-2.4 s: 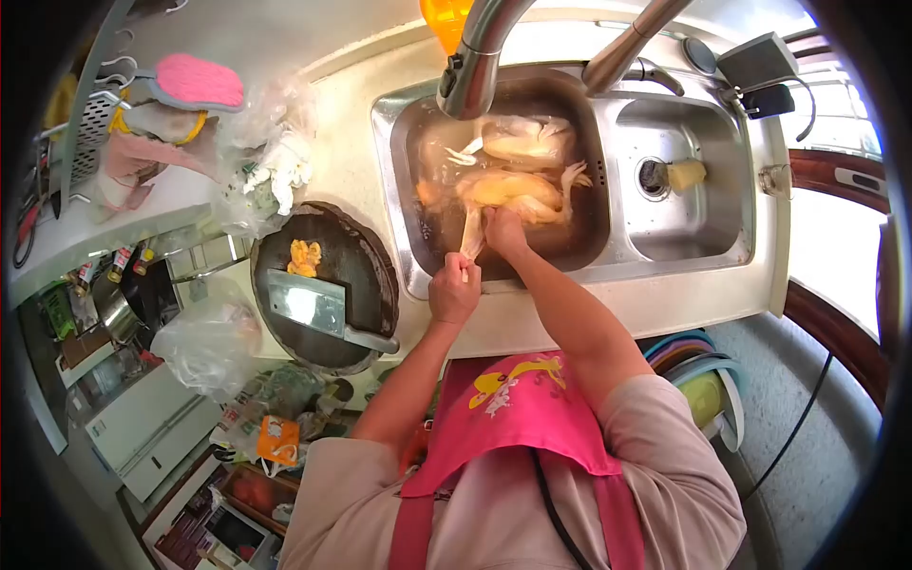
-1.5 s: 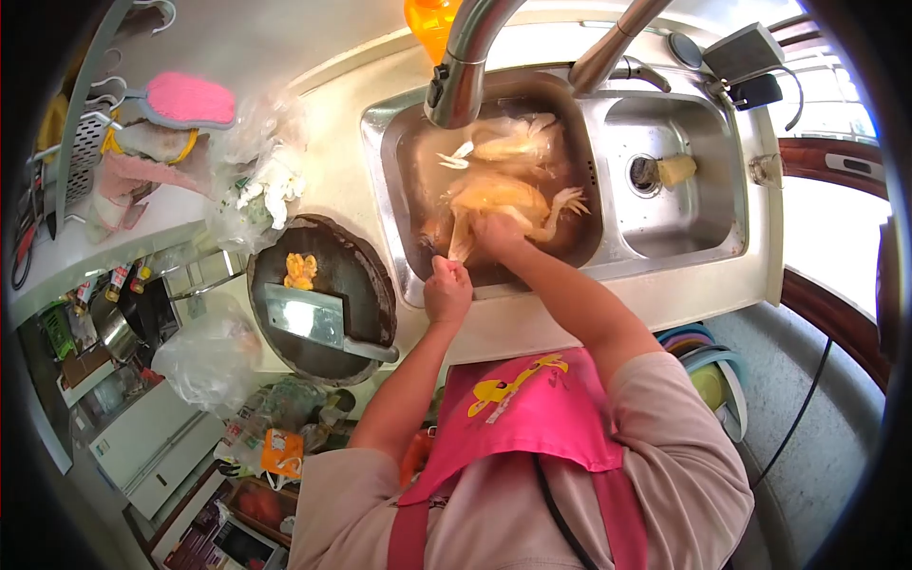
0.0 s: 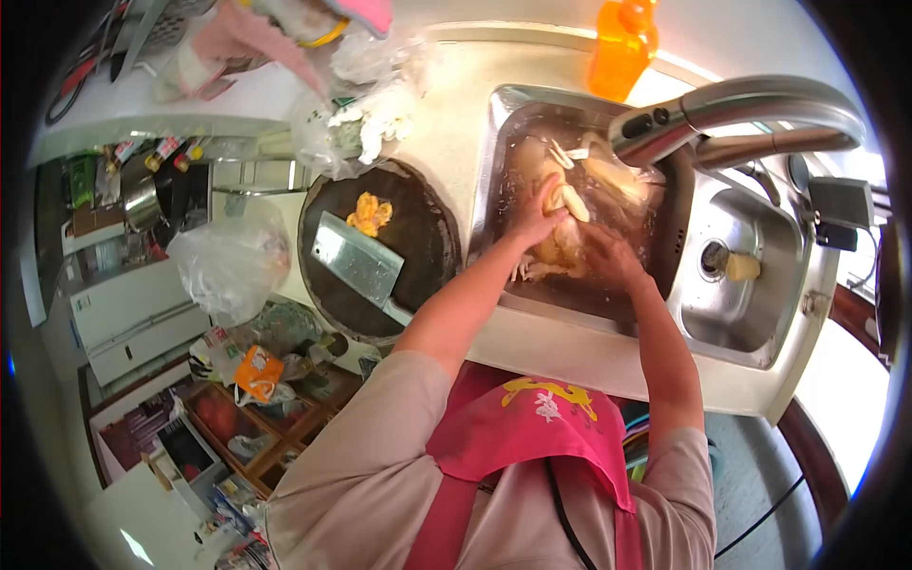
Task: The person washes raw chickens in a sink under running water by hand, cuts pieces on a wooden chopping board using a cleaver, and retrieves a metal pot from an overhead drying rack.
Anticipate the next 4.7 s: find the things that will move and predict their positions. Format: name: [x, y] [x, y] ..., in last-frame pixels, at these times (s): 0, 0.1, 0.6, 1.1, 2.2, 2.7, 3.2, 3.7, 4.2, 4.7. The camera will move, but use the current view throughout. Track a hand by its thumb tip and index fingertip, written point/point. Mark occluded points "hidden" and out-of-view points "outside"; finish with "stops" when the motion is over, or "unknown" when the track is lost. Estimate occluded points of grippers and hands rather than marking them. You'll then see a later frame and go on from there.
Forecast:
yellow-skinned whole chicken: [556, 235] [561, 227] [561, 220] [568, 226] [570, 237] [561, 194] stops
pale whole chicken: [616, 174] [616, 174] [616, 174] [616, 174] [614, 189] [588, 180] [613, 218] [608, 257] [596, 260] [579, 248]
left hand: [561, 210]/[552, 174] [556, 213]/[541, 183] [535, 194]/[552, 200] [553, 190]/[547, 192] [549, 221]/[548, 186] [598, 207]/[572, 189] [611, 188]/[602, 189] [608, 249]/[601, 250] [598, 197]/[589, 209] [595, 205]/[590, 196]
right hand: [589, 249]/[584, 222] [590, 240]/[591, 227] [566, 238]/[577, 208] [558, 258]/[576, 211] [622, 189]/[633, 173] [607, 205]/[619, 208] [592, 269]/[601, 259] [602, 201]/[607, 193] [609, 220]/[611, 223] [587, 244]/[595, 246]

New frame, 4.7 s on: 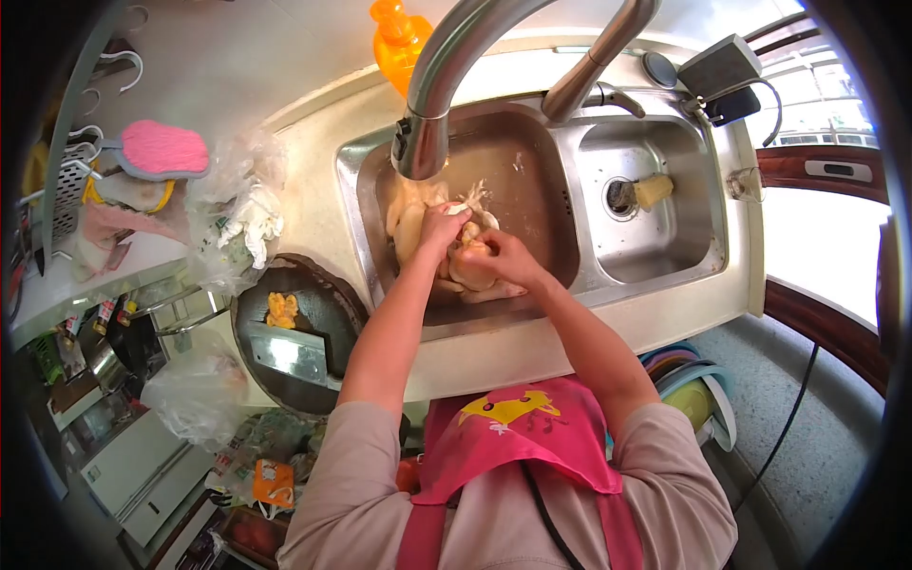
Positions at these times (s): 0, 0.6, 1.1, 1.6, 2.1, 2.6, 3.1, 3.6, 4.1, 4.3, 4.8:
pale whole chicken: [473, 256] [473, 260] [481, 253] [469, 247] [481, 230] [480, 204] [488, 199] [491, 204] [486, 213] [486, 215] [480, 211]
left hand: [470, 210]/[465, 204] [431, 235]/[431, 227] [478, 228]/[457, 221] [428, 206]/[440, 217] [479, 231]/[438, 216] [500, 259]/[493, 246] [510, 236]/[465, 202] [438, 217]/[456, 218] [432, 227]/[451, 242] [468, 229]/[472, 226] [459, 235]/[450, 216]
right hand: [469, 252]/[483, 248] [480, 212]/[487, 218] [495, 208]/[488, 228] [515, 216]/[507, 226] [512, 217]/[492, 233] [500, 225]/[502, 220] [499, 236]/[518, 214] [493, 272]/[488, 242] [492, 270]/[495, 260] [496, 257]/[504, 244] [490, 268]/[493, 262]

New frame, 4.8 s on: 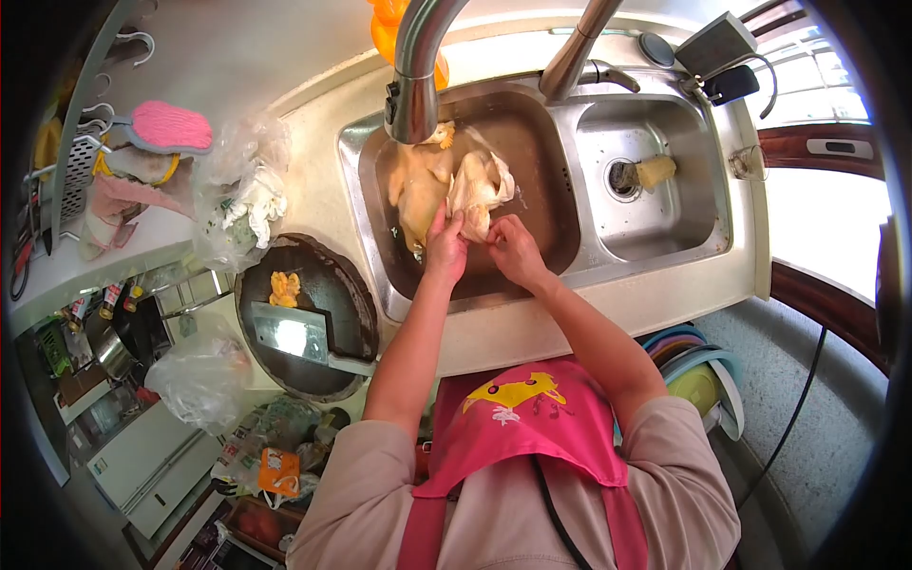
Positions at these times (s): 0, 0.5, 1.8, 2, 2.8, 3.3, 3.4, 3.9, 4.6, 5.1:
yellow-skinned whole chicken: [422, 194] [422, 194] [422, 194] [422, 194] [422, 194] [422, 194] [422, 194] [422, 194] [437, 196] [450, 221]
pale whole chicken: [479, 187] [481, 182] [495, 188] [500, 189] [479, 193] [471, 172] [474, 174] [483, 177] stops
left hand: [459, 211]/[451, 194] [455, 215]/[444, 201] [495, 213]/[460, 189] [487, 224]/[468, 210] [484, 236]/[482, 220] [457, 210]/[453, 201] [457, 216]/[457, 207] [491, 229]/[497, 213] [449, 206]/[408, 175] [463, 246]/[439, 213]
right hand: [490, 244]/[494, 237] [477, 217]/[473, 224] [497, 235]/[504, 223] [485, 235]/[495, 219] [503, 192]/[499, 198] [487, 254]/[479, 234] [485, 250]/[478, 228] [499, 219]/[502, 230] [467, 206]/[470, 187] [449, 162]/[464, 172]

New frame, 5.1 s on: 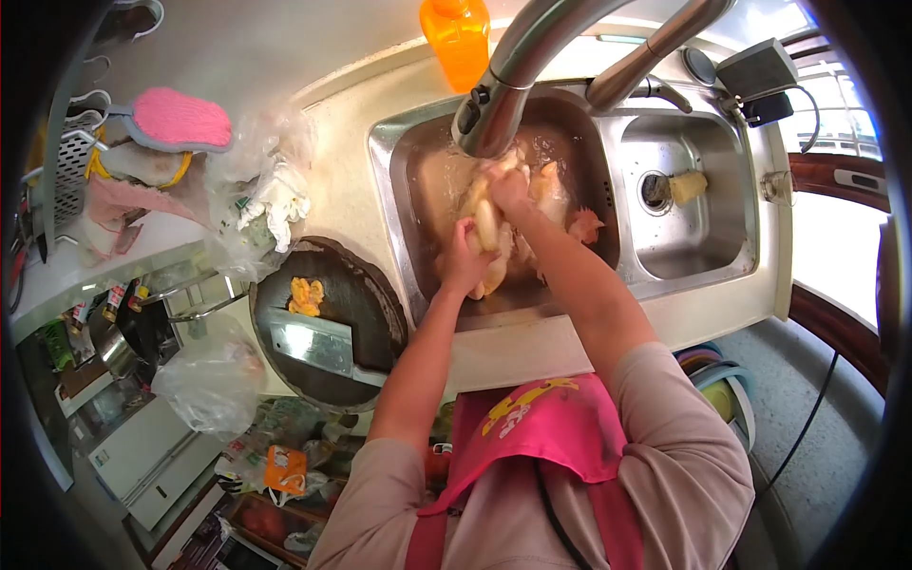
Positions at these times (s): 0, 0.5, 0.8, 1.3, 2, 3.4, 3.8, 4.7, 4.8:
yellow-skinned whole chicken: [487, 231] [513, 245] [524, 255] [497, 249] [488, 248] [490, 245] [495, 244] [495, 236] [493, 228]
left hand: [498, 257]/[474, 221] [511, 223]/[504, 214] [516, 238]/[504, 239] [472, 224]/[478, 225] [474, 226]/[473, 222] [464, 209]/[467, 216] [461, 215]/[468, 223] [461, 237]/[468, 235] [465, 232]/[478, 237]
right hand: [486, 167]/[500, 177] [532, 195]/[523, 194] [519, 220]/[541, 197] [496, 235]/[516, 206] [486, 225]/[499, 194] [502, 214]/[503, 198] [505, 195]/[508, 182] [500, 222]/[522, 198] [473, 238]/[518, 209]

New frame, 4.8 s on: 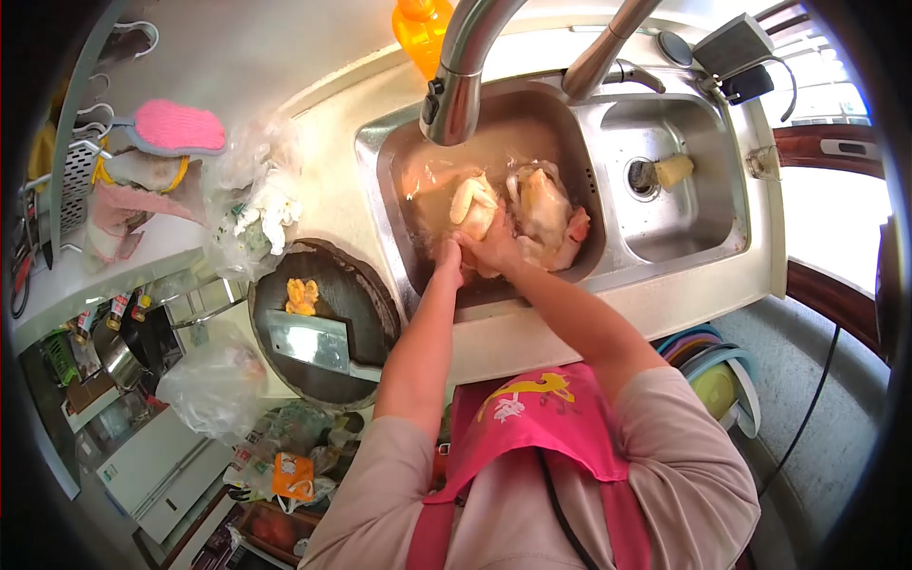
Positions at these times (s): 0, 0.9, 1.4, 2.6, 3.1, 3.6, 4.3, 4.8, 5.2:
yellow-skinned whole chicken: [479, 221] [468, 203] [469, 227] [493, 235] [468, 198] [469, 220] [454, 220] [444, 220] [454, 230]
round metal sink stopper: hidden hidden hidden hidden hidden hidden hidden [471, 182] [405, 180]
left hand: [454, 227]/[467, 232] [445, 212]/[460, 214] [457, 209]/[463, 223] [473, 215]/[467, 223] [467, 222]/[442, 193] [475, 265]/[449, 242] [486, 275]/[469, 275] [472, 292]/[470, 289] [482, 295]/[474, 297]
right hand: [460, 232]/[504, 202] [498, 193]/[491, 208] [462, 229]/[450, 192] [505, 202]/[499, 204] [470, 201]/[479, 186] [509, 229]/[511, 218] [485, 198]/[486, 193] [489, 195]/[496, 192] [539, 255]/[548, 242]

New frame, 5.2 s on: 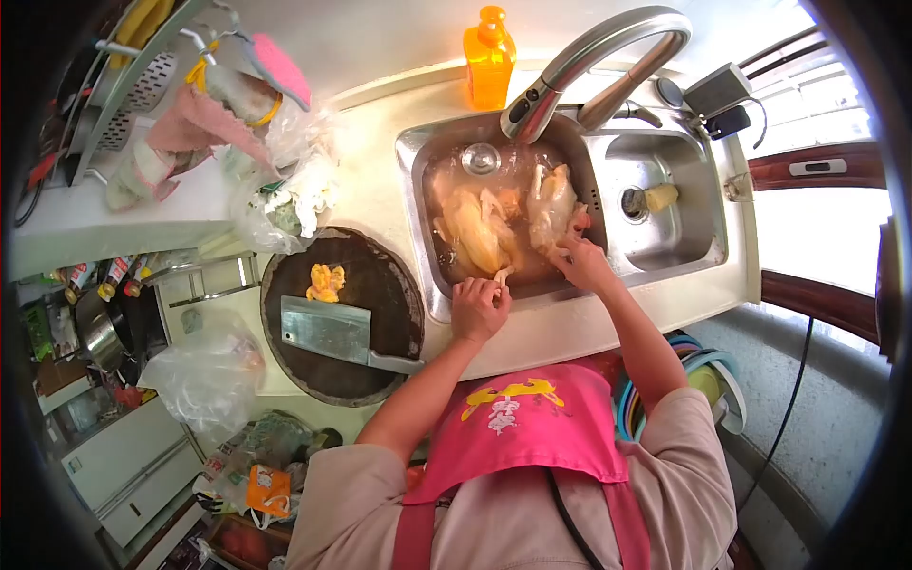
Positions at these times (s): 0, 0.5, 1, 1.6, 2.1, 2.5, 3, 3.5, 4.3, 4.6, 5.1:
yellow-skinned whole chicken: [482, 231] [488, 236] [488, 236] [486, 225] [491, 234] [473, 260] [502, 255] [515, 255] [534, 281] [509, 292] [498, 310]
pale whole chicken: [551, 208] [551, 208] [551, 208] [544, 216] [501, 199] [501, 199] [501, 199] [501, 199] [534, 219] [514, 225] [526, 271]
left hand: [505, 289]/[497, 291] [504, 290]/[496, 292] [502, 288]/[496, 290] [524, 266]/[513, 263] [506, 263]/[511, 277] [533, 294]/[530, 296] [462, 234]/[450, 232] [496, 229]/[496, 232] [480, 303]/[472, 289] [489, 308]/[480, 299] [490, 314]/[481, 299]
right hand: [555, 257]/[561, 247] [565, 283]/[570, 276] [563, 283]/[567, 278] [548, 263]/[545, 255] [545, 241]/[540, 227] [502, 231]/[498, 245] [541, 236]/[543, 230] [536, 229]/[534, 224] [562, 238]/[570, 224] [579, 235]/[598, 222] [573, 265]/[587, 253]

